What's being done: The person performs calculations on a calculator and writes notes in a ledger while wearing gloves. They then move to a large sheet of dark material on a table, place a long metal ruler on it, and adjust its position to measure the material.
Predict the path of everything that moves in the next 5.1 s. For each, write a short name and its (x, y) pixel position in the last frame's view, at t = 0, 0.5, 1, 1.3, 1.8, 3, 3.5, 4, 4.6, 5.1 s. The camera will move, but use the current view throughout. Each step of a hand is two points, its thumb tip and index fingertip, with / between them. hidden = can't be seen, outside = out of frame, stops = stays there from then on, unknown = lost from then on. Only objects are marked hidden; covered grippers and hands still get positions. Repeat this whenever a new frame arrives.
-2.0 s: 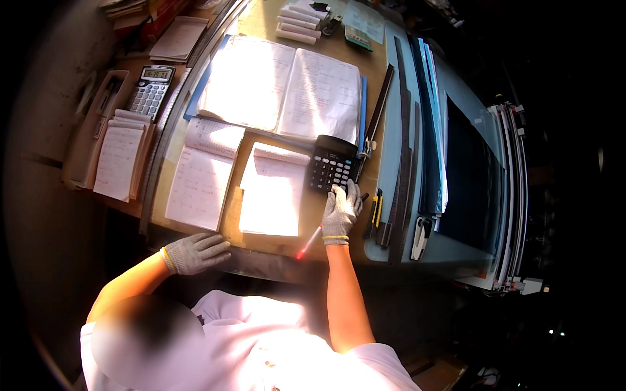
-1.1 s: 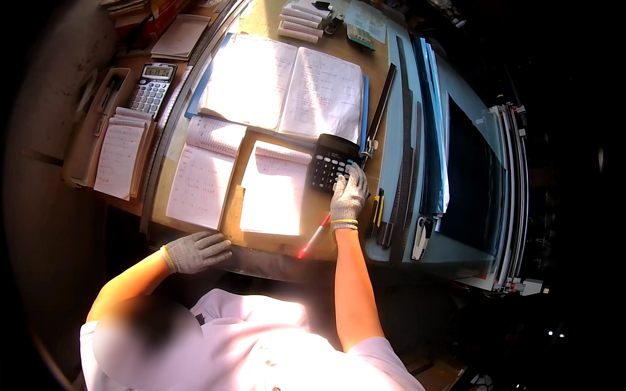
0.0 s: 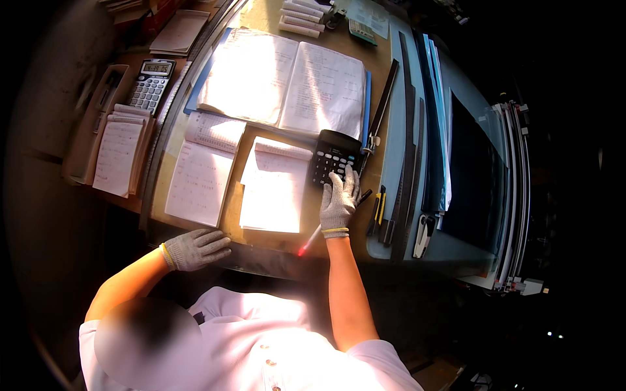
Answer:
right hand: (328, 185)/(333, 174) (324, 180)/(329, 170) (349, 209)/(358, 201) (364, 255)/(364, 258) (375, 249)/(375, 258) stops

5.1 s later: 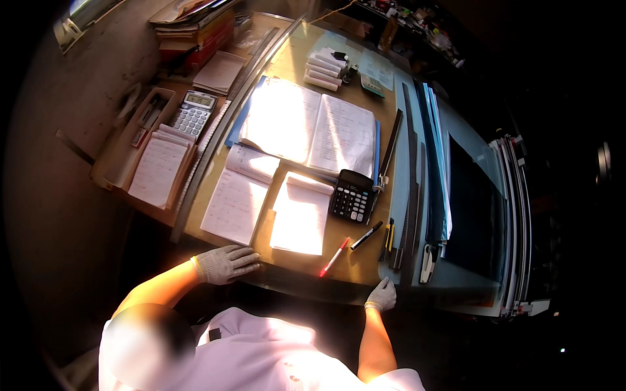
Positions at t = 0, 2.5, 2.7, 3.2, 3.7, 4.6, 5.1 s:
right hand: (387, 277)/(386, 284) (387, 277)/(386, 283) (387, 277)/(386, 283) (387, 277)/(386, 284) (359, 226)/(362, 217) (330, 217)/(337, 206) (343, 208)/(350, 197)

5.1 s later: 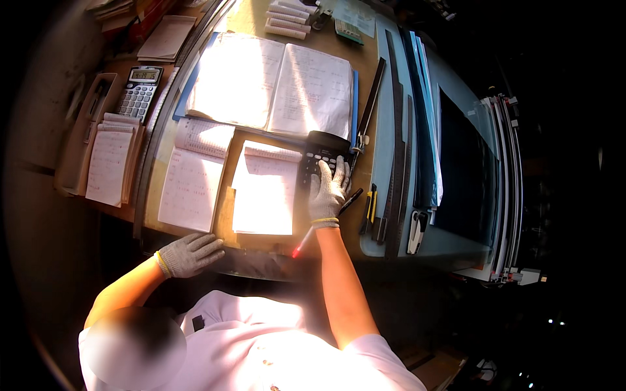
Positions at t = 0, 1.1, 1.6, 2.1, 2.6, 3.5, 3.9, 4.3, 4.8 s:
right hand: (315, 176)/(324, 163) (325, 186)/(331, 177) (325, 174)/(336, 158) (301, 183)/(307, 171) (321, 178)/(330, 167) (329, 196)/(341, 186) (359, 254)/(358, 259) (371, 252)/(369, 261) (371, 250)/(370, 258)

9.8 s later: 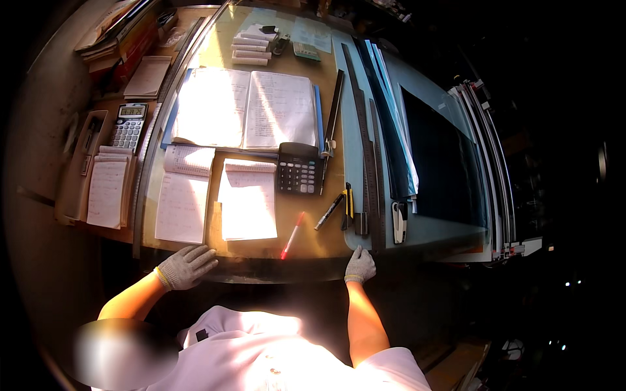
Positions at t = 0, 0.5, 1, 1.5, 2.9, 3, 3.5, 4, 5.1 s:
right hand: (359, 246)/(360, 255) (359, 246)/(360, 255) (350, 228)/(348, 233) (302, 181)/(310, 164) (279, 194)/(285, 183) (282, 188)/(288, 178) (294, 184)/(300, 173) (300, 198)/(306, 186) (323, 239)/(325, 245)

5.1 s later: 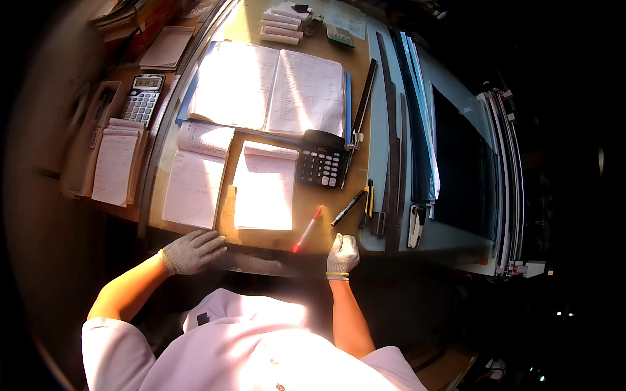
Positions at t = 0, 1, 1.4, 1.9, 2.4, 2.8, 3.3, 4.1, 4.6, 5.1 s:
red and white pen: (307, 229) (275, 242) (259, 223) (256, 219) (257, 219) (257, 219) (257, 219) (258, 219) (264, 221) (272, 218)
left hand: (205, 264)/(223, 249) (243, 251)/(244, 220) stops
right hand: (337, 235)/(338, 240) (271, 226)/(266, 218) (249, 212)/(251, 205) (250, 207)/(250, 207) (250, 210)/(250, 209) (251, 209)/(251, 207) (251, 209)/(250, 206) (250, 210)/(251, 208) (253, 210)/(254, 209) (255, 212)/(257, 212)

